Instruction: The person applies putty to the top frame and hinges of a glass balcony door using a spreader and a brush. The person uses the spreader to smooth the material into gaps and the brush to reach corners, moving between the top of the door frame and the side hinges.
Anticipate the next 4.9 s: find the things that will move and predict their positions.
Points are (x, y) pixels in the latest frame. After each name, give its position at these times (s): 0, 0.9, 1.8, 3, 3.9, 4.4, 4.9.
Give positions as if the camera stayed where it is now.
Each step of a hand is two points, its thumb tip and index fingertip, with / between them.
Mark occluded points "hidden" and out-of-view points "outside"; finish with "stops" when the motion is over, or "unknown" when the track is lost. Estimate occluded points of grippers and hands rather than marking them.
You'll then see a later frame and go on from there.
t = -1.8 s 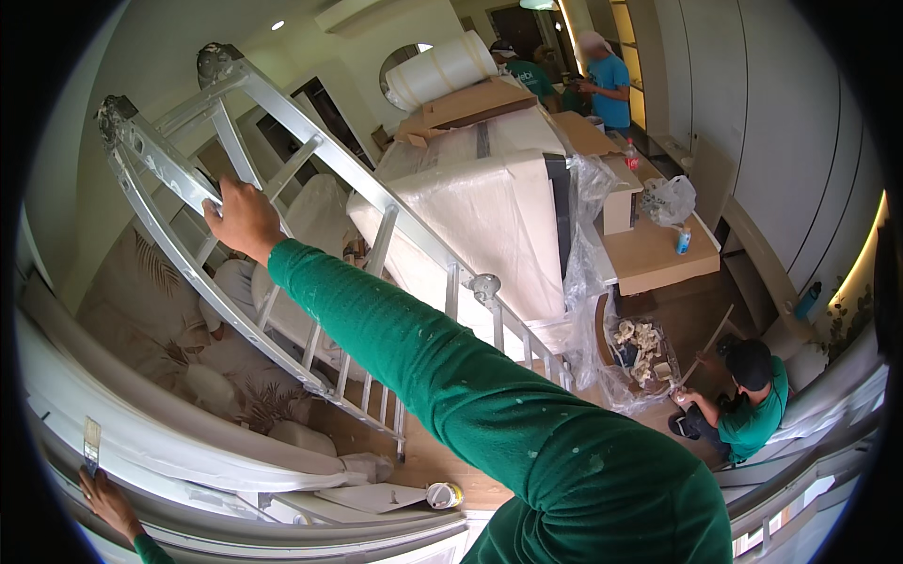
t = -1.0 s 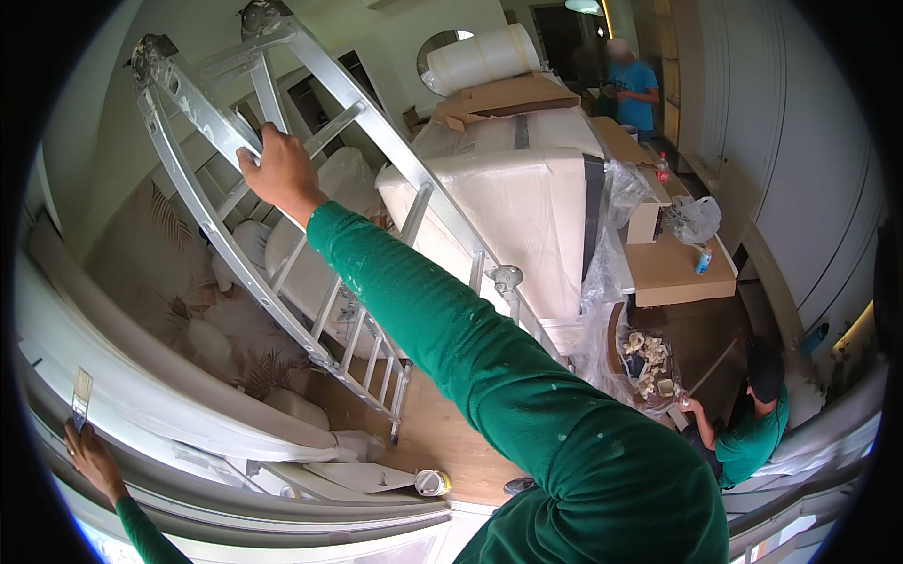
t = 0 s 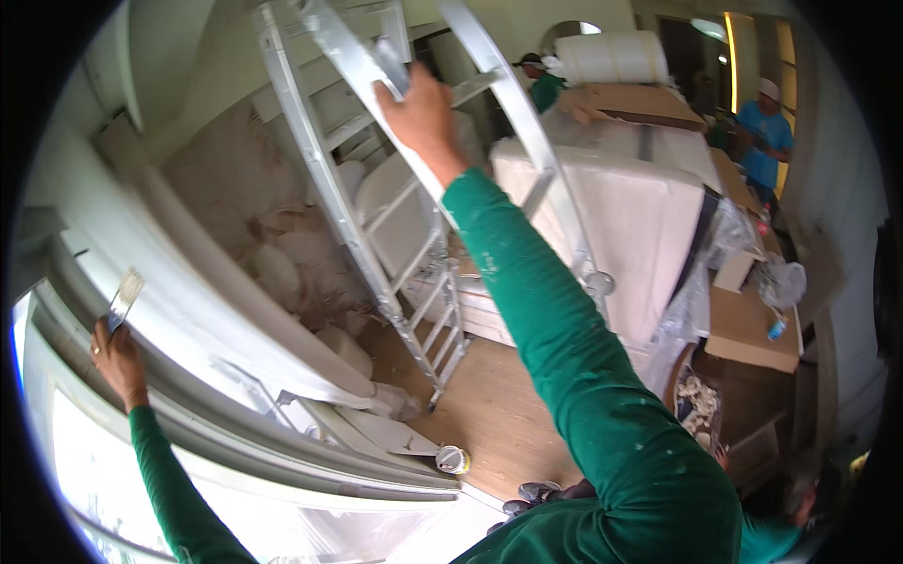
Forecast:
paintbrush with blue and yellow handle: (120, 307) (136, 303) (135, 303) (128, 301) (180, 337) (415, 352) (449, 397)
flat dark metal putty spreader: (392, 65) (35, 287) hidden hidden (428, 373) (474, 361) (473, 375)
left hand: (121, 334)/(120, 329) (131, 326)/(128, 319) (132, 326)/(128, 327) (129, 335)/(127, 332) (205, 348)/(212, 331) (446, 366)/(458, 350) (469, 413)/(486, 401)
right hand: (379, 86)/(405, 80) (45, 298)/(33, 276) unknown

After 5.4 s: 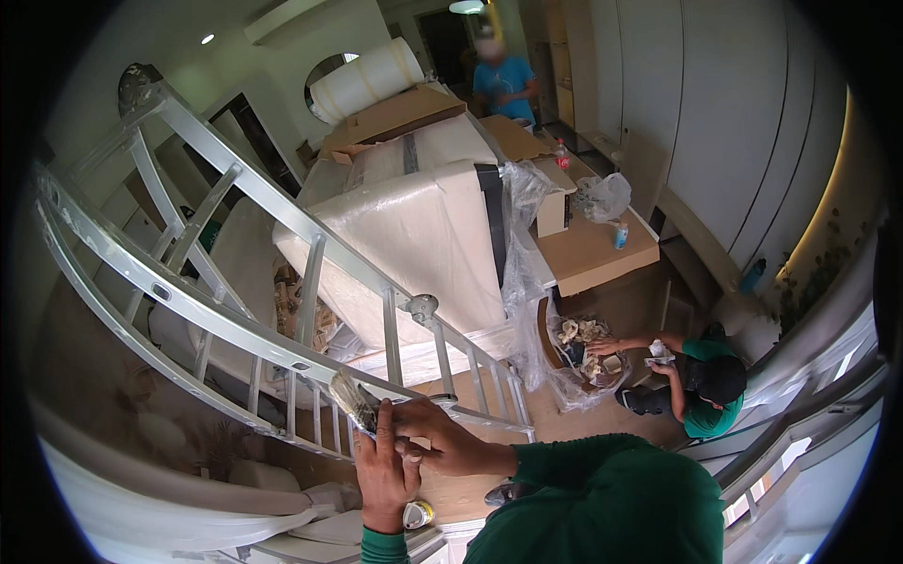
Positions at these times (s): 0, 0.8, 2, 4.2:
paintbrush with blue and yellow handle: (365, 415) (478, 143) (567, 167) hidden
flat dark metal putty spreader: (362, 431) (386, 367) (258, 283) (176, 316)
left hand: (416, 452)/(380, 405) (403, 384)/(380, 350) (278, 309)/(272, 289) (200, 287)/(179, 295)
right hand: (400, 450)/(386, 427) (475, 175)/(471, 176) (555, 172)/(555, 169) (518, 203)/(533, 198)

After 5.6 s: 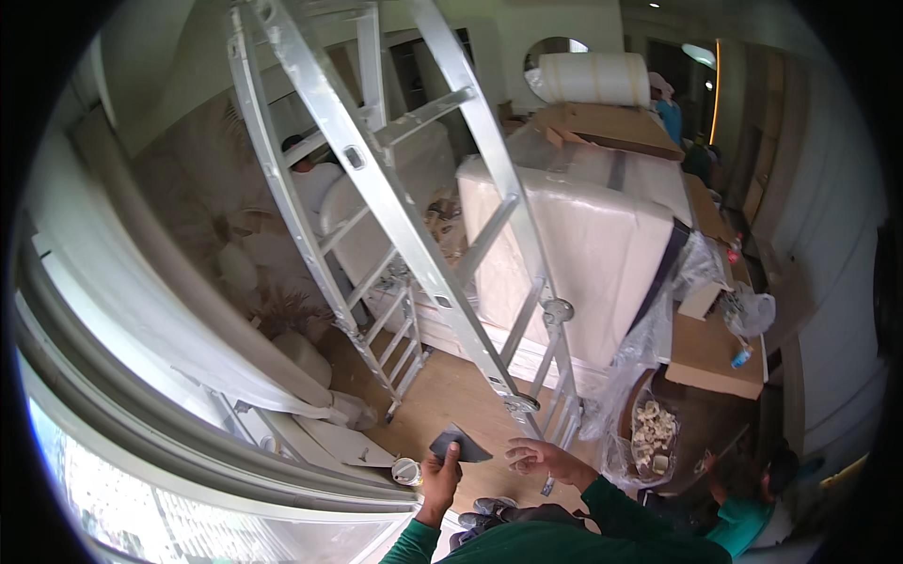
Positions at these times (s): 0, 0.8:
flat dark metal putty spreader: (457, 446) (438, 452)
left hand: (454, 443)/(458, 455) (94, 360)/(58, 329)
right hand: (520, 468)/(510, 446) (439, 451)/(428, 446)

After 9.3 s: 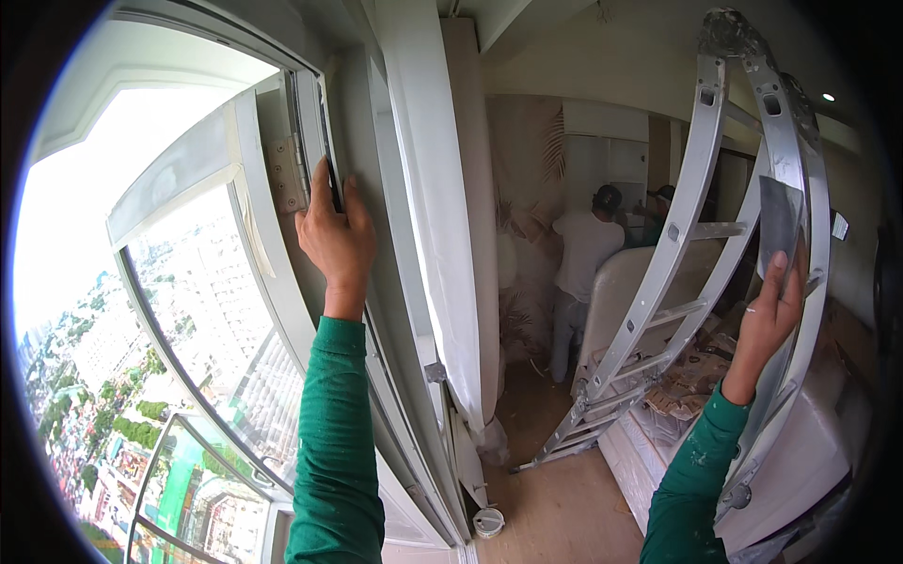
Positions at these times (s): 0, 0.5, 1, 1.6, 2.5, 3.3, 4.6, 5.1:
flat dark metal putty spreader: (779, 224) (347, 56) (317, 41) (309, 32) (359, 37) (325, 44) outside (281, 33)
left hand: (347, 183)/(325, 159) (353, 184)/(329, 161) (358, 195)/(336, 176) (352, 195)/(341, 189) (340, 174)/(318, 159) (361, 186)/(330, 167) (359, 183)/(337, 167) (360, 192)/(329, 170)
right hand: (777, 252)/(779, 232) (349, 86)/(356, 58) (290, 70)/(311, 33) (281, 86)/(294, 48) (342, 91)/(357, 54) (308, 72)/(314, 58) (219, 54)/outside (269, 82)/(273, 29)

